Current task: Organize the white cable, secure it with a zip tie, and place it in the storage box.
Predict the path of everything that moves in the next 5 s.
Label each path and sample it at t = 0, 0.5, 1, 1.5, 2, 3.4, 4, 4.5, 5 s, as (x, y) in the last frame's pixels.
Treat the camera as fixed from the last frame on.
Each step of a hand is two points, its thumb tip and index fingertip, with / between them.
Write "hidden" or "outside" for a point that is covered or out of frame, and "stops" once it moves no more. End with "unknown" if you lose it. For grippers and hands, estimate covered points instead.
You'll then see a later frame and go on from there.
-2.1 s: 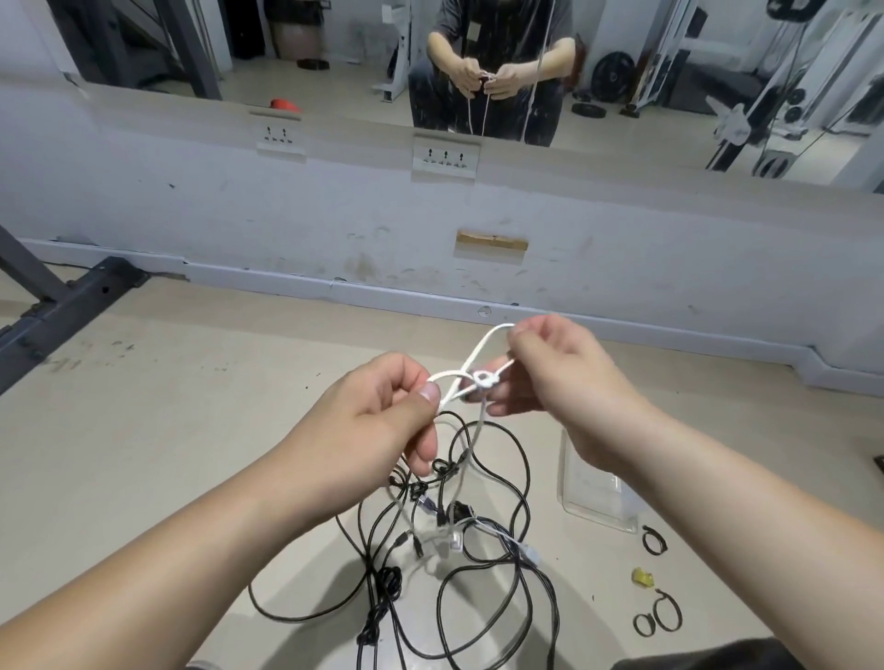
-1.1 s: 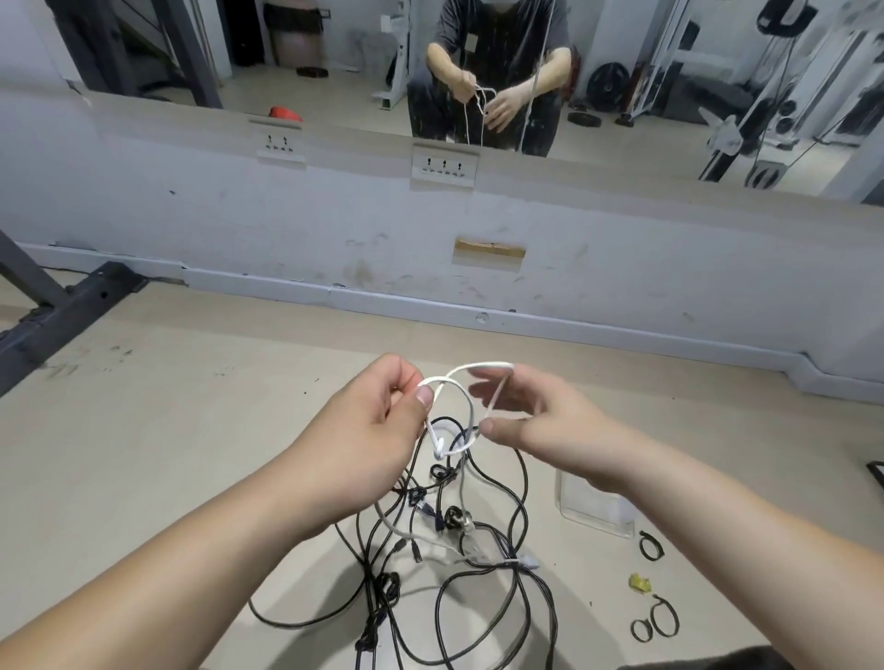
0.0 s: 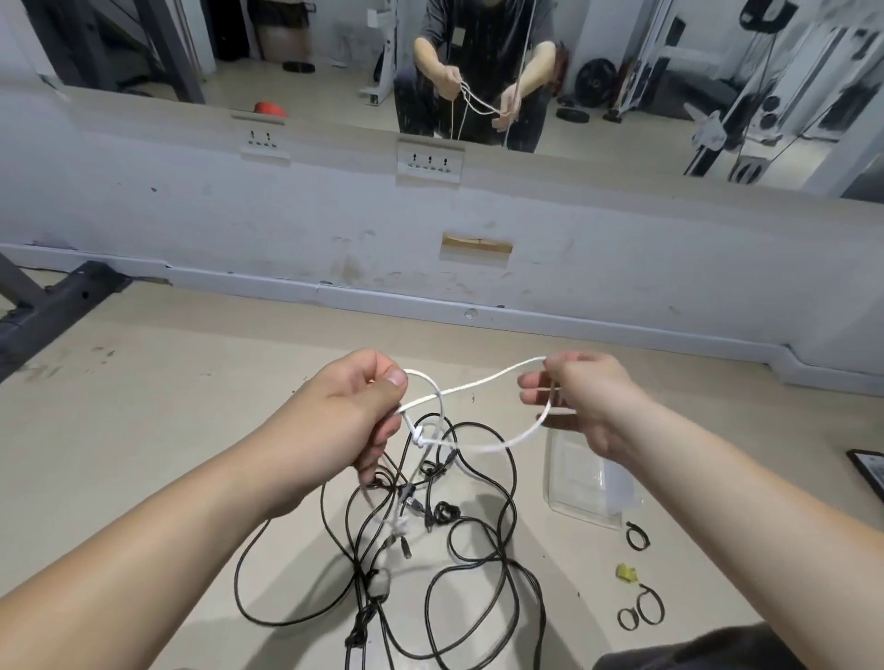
white power cable: (445, 412) (416, 403) (464, 365) (456, 358) (430, 395) (456, 414) (442, 419) (476, 356) (437, 384)
left hand: (399, 377)/(394, 398) (401, 361)/(402, 375) (412, 396)/(423, 426) (399, 339)/(416, 352) (394, 327)/(415, 335) (391, 484)/(417, 460) (343, 325)/(361, 347) (401, 380)/(404, 375) (450, 410)/(436, 399)
right hand: (548, 366)/(536, 362) (435, 390)/(417, 377) (508, 342)/(517, 337) (475, 368)/(486, 366) (441, 376)/(449, 376) (542, 314)/(542, 320) (520, 402)/(529, 403) (535, 376)/(522, 406) (504, 341)/(470, 368)

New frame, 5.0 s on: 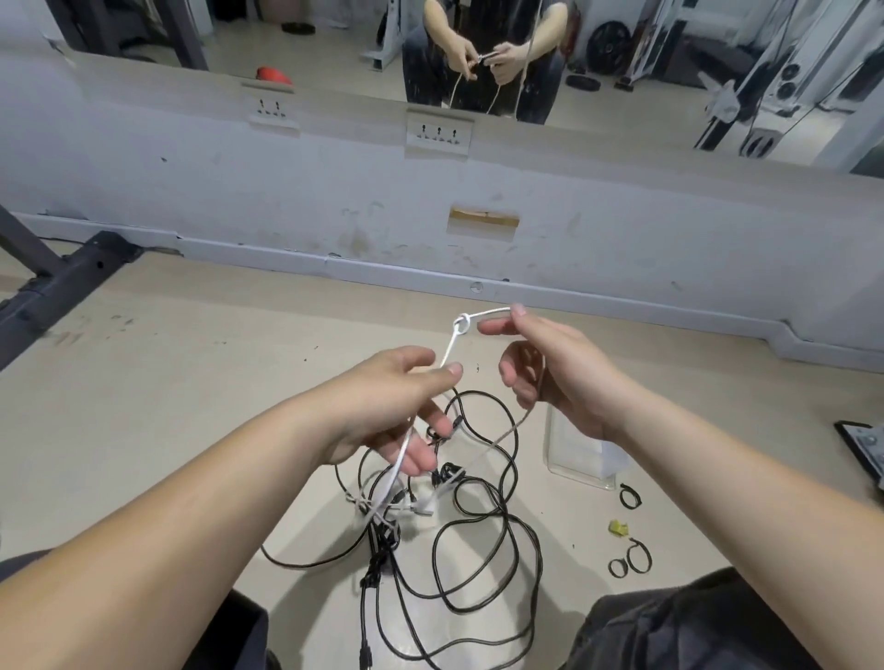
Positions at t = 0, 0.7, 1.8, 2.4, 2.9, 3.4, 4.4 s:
white power cable: (452, 345) (467, 342) (457, 409) (440, 399) (433, 379) (437, 369) (439, 388)
left hand: (464, 367)/(450, 360) (452, 345)/(449, 333) (458, 367)/(466, 347) (437, 350)/(445, 352) (436, 353)/(420, 334) (380, 303)/(386, 290) (340, 282)/(365, 292)
right hand: (514, 305)/(481, 331) (485, 335)/(475, 344) (464, 360)/(464, 377) (472, 345)/(473, 369) (472, 361)/(473, 375) (474, 378)/(477, 388) (486, 368)/(483, 380)

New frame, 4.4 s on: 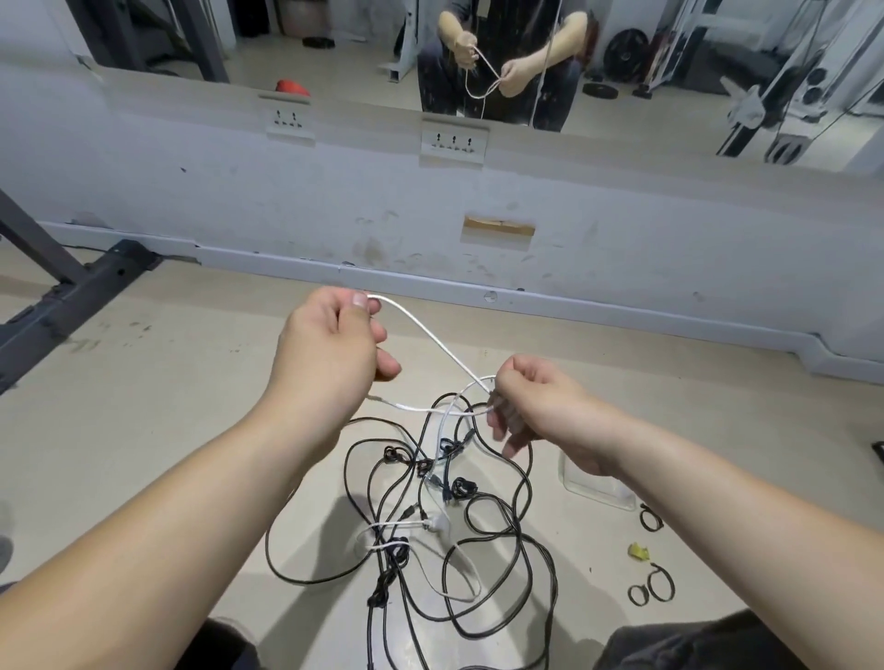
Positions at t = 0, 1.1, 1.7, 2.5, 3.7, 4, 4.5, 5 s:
white power cable: (449, 407) (500, 417) (491, 389) (499, 369) (481, 378) (468, 382) (493, 357) (533, 364)
left hand: (347, 295)/(373, 306) (457, 400)/(486, 408) (480, 381)/(481, 385) (451, 405)/(489, 383) (445, 333)/(440, 353) (431, 322)/(434, 340) (469, 426)/(486, 424) (484, 470)/(469, 489)
right hand: (499, 386)/(496, 398) (490, 348)/(488, 353) (505, 360)/(503, 370) (501, 333)/(487, 329) (477, 370)/(459, 373) (455, 358)/(445, 391) (506, 309)/(506, 320) (542, 308)/(532, 312)

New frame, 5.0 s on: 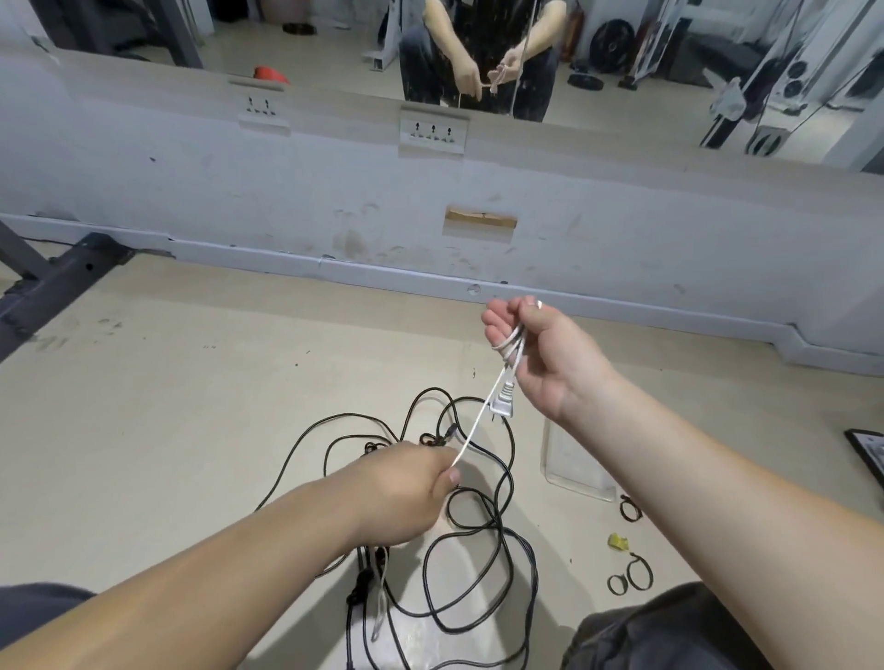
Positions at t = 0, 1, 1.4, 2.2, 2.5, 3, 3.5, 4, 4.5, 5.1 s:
white power cable: (507, 359) (466, 359) (466, 381) (456, 367) (449, 343) (458, 345) (453, 364) (459, 360) (476, 356) (434, 373)
left hand: (457, 468)/(442, 487) (441, 375)/(446, 332) (449, 356)/(453, 337) (421, 342)/(451, 358) (413, 321)/(436, 332) (425, 343)/(449, 351) (414, 360)/(432, 382) (423, 345)/(440, 365) (470, 470)/(478, 467) (395, 315)/(399, 338)
right hand: (516, 302)/(506, 305) (464, 303)/(456, 329) (453, 348)/(467, 364) (422, 350)/(432, 365) (442, 350)/(452, 353) (456, 326)/(450, 338) (441, 323)/(436, 362) (449, 325)/(446, 346) (485, 317)/(478, 322) (431, 334)/(416, 369)

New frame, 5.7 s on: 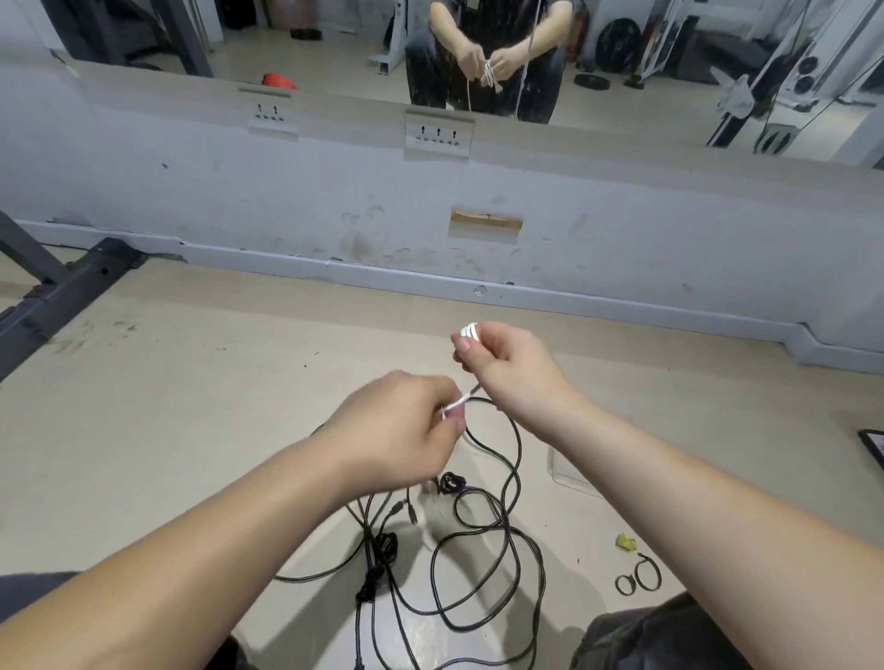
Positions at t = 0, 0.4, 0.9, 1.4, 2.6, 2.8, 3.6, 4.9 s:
white power cable: (471, 352) (440, 373) (510, 342) (454, 387) (453, 386) (472, 361) (467, 408) (602, 505)
left hand: (459, 413)/(443, 430) (412, 334)/(417, 327) (472, 450)/(470, 477) (424, 342)/(423, 360) (424, 351)/(424, 375) (448, 401)/(465, 416) (449, 396)/(466, 372) (602, 484)/(585, 485)
right hand: (460, 339)/(460, 364) (438, 345)/(441, 371) (509, 314)/(487, 328) (451, 343)/(462, 373) (440, 346)/(462, 373) (480, 319)/(487, 340) (461, 327)/(424, 389) (610, 501)/(602, 482)

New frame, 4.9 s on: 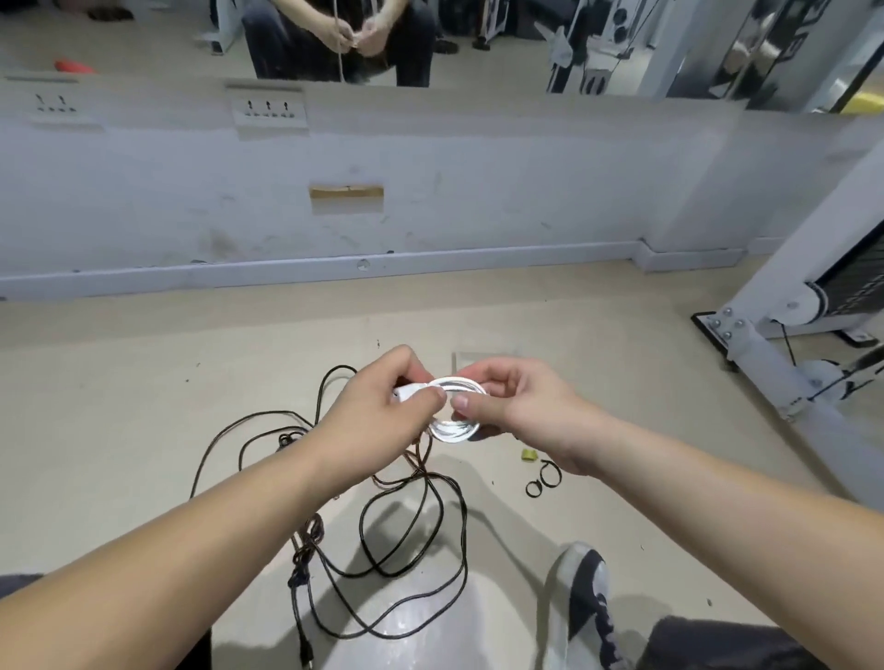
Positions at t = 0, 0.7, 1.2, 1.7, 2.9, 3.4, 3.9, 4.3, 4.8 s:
white power cable: (447, 409) (462, 431) (463, 451) (444, 443) (340, 386) (323, 367) (348, 377) (356, 388) (349, 368)
black cable tie: (533, 489) (533, 489) (530, 481) (490, 473) (343, 361) (331, 361) (353, 367) (356, 374) (347, 342)
left hand: (441, 390)/(428, 396) (450, 423)/(446, 419) (452, 445)/(448, 445) (432, 434)/(429, 433) (334, 369)/(340, 352) (318, 350)/(328, 334) (340, 356)/(358, 348) (357, 365)/(359, 358) (344, 351)/(345, 347)
right hand: (454, 404)/(449, 392) (488, 392)/(487, 412) (522, 494)/(518, 498) (489, 470)/(486, 465) (344, 364)/(336, 366) (334, 367)/(337, 335) (358, 367)/(367, 363) (361, 375)/(359, 365) (363, 350)/(327, 343)

